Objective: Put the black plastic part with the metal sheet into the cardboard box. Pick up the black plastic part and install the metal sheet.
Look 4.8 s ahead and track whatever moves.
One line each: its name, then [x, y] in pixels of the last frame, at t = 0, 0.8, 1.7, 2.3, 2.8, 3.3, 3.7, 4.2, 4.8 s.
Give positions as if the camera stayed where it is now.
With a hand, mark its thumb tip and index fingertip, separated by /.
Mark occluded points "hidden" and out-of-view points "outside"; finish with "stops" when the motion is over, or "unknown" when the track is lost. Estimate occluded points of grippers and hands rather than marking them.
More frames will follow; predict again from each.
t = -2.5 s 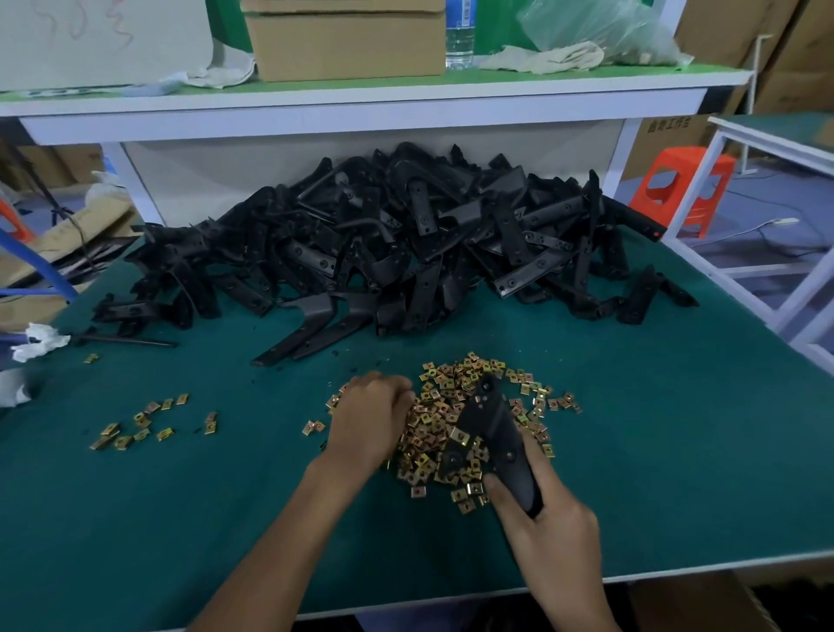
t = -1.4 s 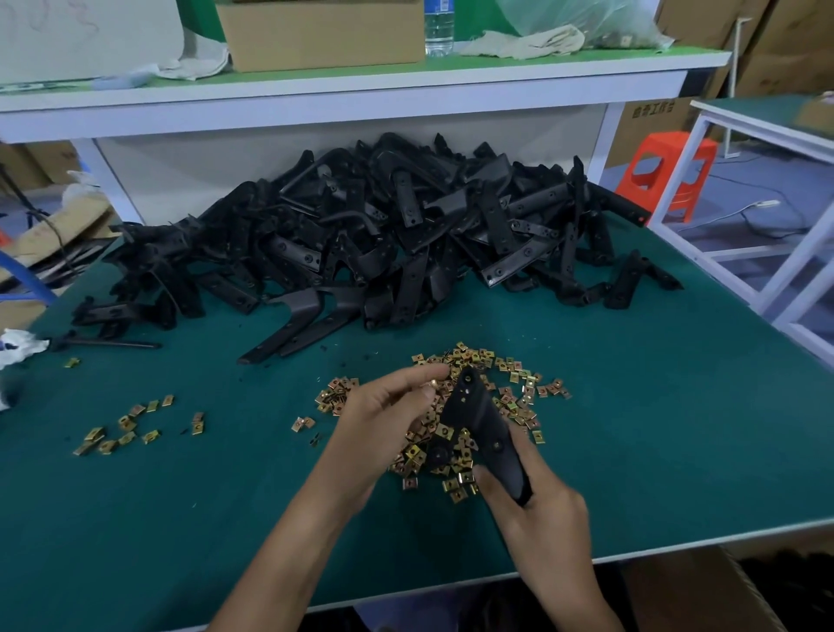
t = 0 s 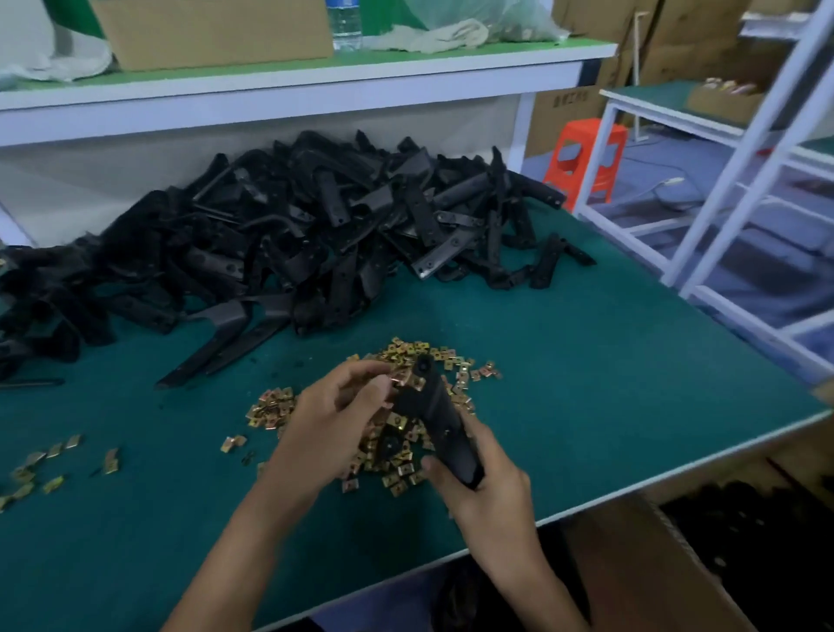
black angled plastic part: [440, 417] outside hidden hidden hidden hidden hidden hidden hidden
black angled plastic part: [214, 341] hidden [218, 322] [191, 265] [483, 419] [459, 427] [429, 421] stops
small brass metal clip: [240, 440] [240, 440] [240, 440] [240, 440] [240, 440] [242, 441] [293, 408] [376, 403] [374, 418]
left hand: [384, 376]/[396, 366] [408, 409]/[425, 403] [238, 352]/[231, 350] [189, 320]/[187, 295] [364, 465]/[371, 454] [230, 451]/[230, 455] [281, 410]/[297, 405] [369, 409]/[383, 391] [373, 415]/[371, 382]
right hand: [422, 464]/[445, 409] outside [454, 452]/[445, 439] [454, 447]/[442, 439] [468, 426]/[476, 425] [442, 446]/[456, 418] [425, 443]/[444, 398] [432, 451]/[446, 406] [430, 449]/[436, 408]

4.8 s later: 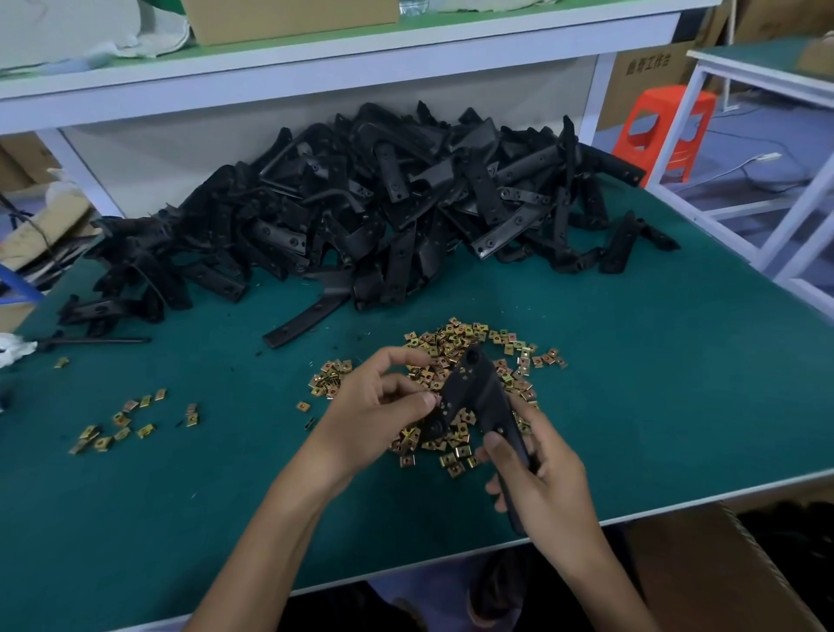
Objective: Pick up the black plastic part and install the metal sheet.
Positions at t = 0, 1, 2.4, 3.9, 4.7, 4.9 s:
small brass metal clip: [434, 397] hidden [170, 438] stops
small brass metal clip: [302, 407] [302, 407] [337, 390] [424, 387] [444, 397] [434, 389]
left hand: [432, 395]/[431, 361] [239, 396]/[240, 395] [345, 404]/[332, 381] [412, 388]/[424, 379] [444, 400]/[445, 380] [432, 396]/[435, 375]

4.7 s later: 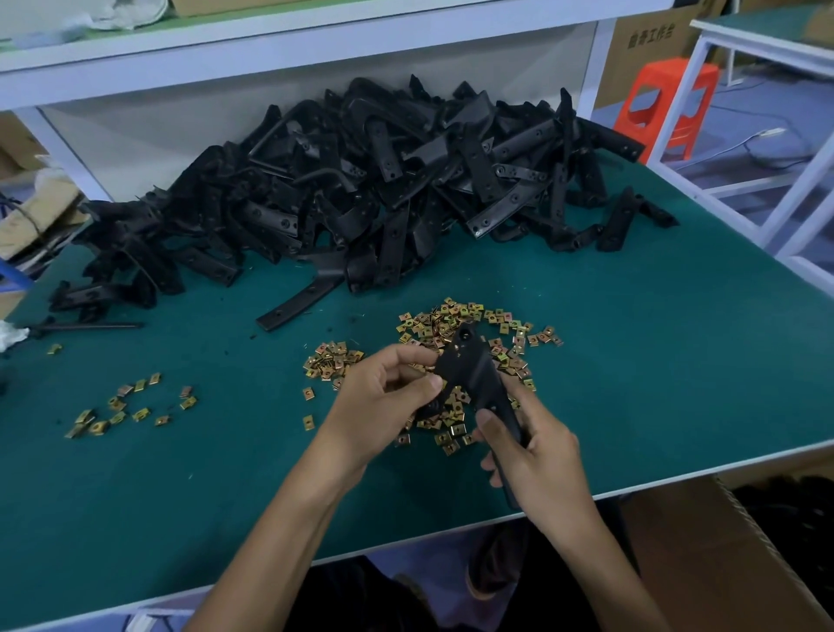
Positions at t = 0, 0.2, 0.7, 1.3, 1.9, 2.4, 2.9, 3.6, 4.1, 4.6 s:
small brass metal clip: [437, 375] [427, 368] [327, 368] [212, 369] stops
small brass metal clip: [309, 394] [309, 394] [309, 394] [308, 394] [325, 361] [404, 365] [422, 373] [438, 383] stops
left hand: [437, 379]/[438, 358] [425, 375]/[428, 354] [256, 351]/[256, 345] [320, 397]/[313, 395] [323, 359]/[338, 385] [393, 369]/[405, 361] [415, 380]/[423, 361] [437, 384]/[438, 363] [346, 352]/[358, 352] [312, 333]/[320, 340]

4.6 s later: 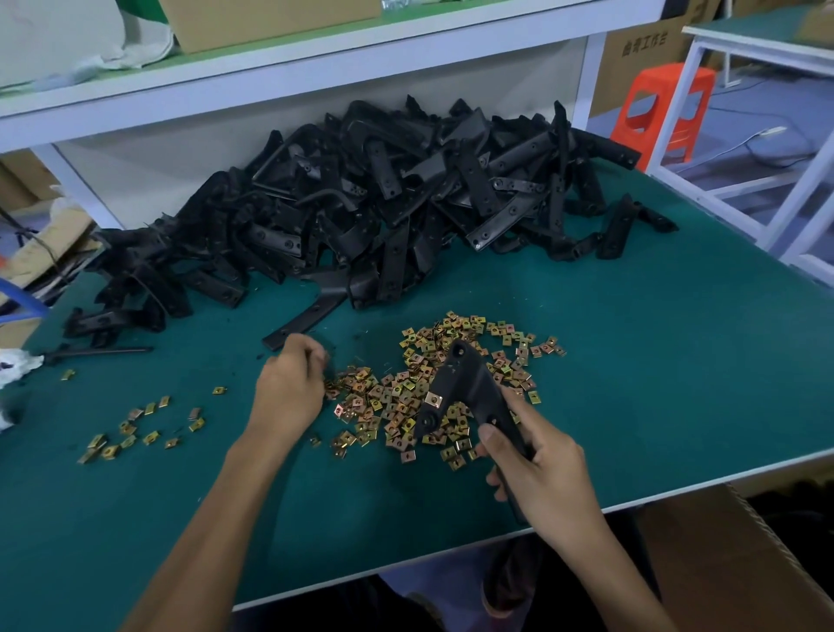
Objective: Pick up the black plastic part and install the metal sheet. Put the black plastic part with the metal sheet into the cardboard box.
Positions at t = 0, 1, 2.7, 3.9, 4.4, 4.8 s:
black angled plastic part: [315, 310] [315, 310] [315, 310] [306, 309] [393, 387] [392, 378]
small brass metal clip: [322, 354] [438, 360] hidden hidden hidden hidden
left hand: [317, 352]/[324, 358] [435, 368]/[441, 345] [381, 376]/[394, 369] [300, 334]/[296, 334] [385, 342]/[347, 334] [370, 332]/[362, 329]
right hand: [483, 427]/[499, 381] [479, 430]/[485, 384] [810, 543]/[826, 517] [528, 451]/[518, 435] stops

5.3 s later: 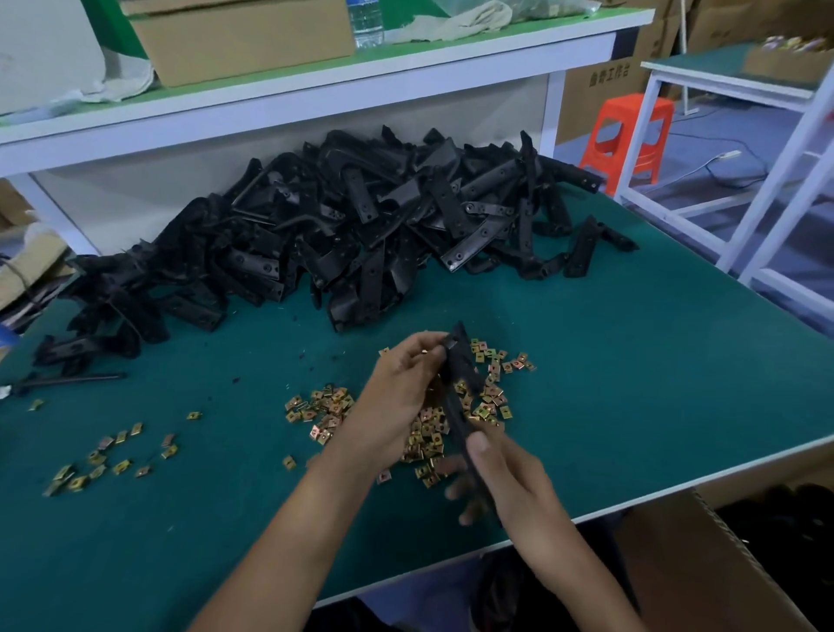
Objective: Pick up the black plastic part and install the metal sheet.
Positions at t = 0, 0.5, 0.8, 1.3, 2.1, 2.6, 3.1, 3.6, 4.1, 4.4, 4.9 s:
black angled plastic part: [459, 410] [539, 384] [530, 388] [523, 389] [522, 389] [491, 371] [482, 375] [454, 403] [451, 409] [449, 409] [462, 406]
small brass metal clip: hidden hidden hidden hidden hidden [446, 390] [442, 411] [383, 385] [391, 394] [396, 401] [417, 400]
left hand: [443, 348]/[460, 352] [491, 406]/[481, 403] [484, 403]/[472, 413] [487, 416]/[466, 413] [432, 372]/[431, 394] [444, 381]/[445, 409] [438, 412]/[442, 421] [373, 390]/[384, 383] [384, 396]/[390, 390] [387, 401]/[393, 401] [383, 388]/[398, 405]
right hand: [467, 441]/[446, 436] [511, 418]/[533, 398] [502, 421]/[523, 402] [496, 424]/[518, 406] [496, 420]/[517, 407] [451, 398]/[478, 386] [444, 414]/[467, 396] [436, 447]/[465, 418] [436, 457]/[462, 397] [438, 456]/[465, 395] [446, 452]/[472, 393]

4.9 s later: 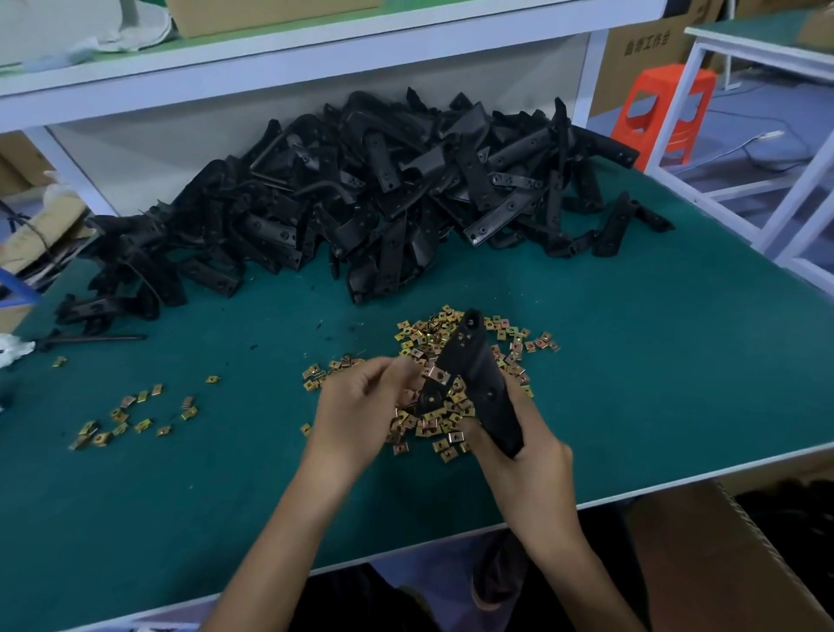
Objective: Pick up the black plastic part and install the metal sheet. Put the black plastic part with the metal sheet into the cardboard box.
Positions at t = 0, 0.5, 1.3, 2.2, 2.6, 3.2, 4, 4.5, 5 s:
small brass metal clip: [438, 374] [444, 370] [429, 380] [426, 384] [426, 387] [442, 361] [457, 344] hidden hidden
small brass metal clip: hidden hidden [439, 324] [434, 335] [445, 345] [466, 328] [496, 329] hidden hidden
left hand: [405, 360]/[420, 378] [409, 337]/[400, 354] [429, 329]/[438, 327] [426, 339]/[435, 342] [442, 343]/[444, 349] [460, 376]/[441, 349] [463, 359]/[461, 330] [459, 379]/[467, 365] [372, 341]/[380, 334]
right hand: [465, 427]/[494, 370] [469, 424]/[498, 370] [460, 429]/[488, 373] [460, 429]/[492, 368] [456, 431]/[487, 367] [475, 412]/[491, 379] [477, 414]/[479, 402] unknown

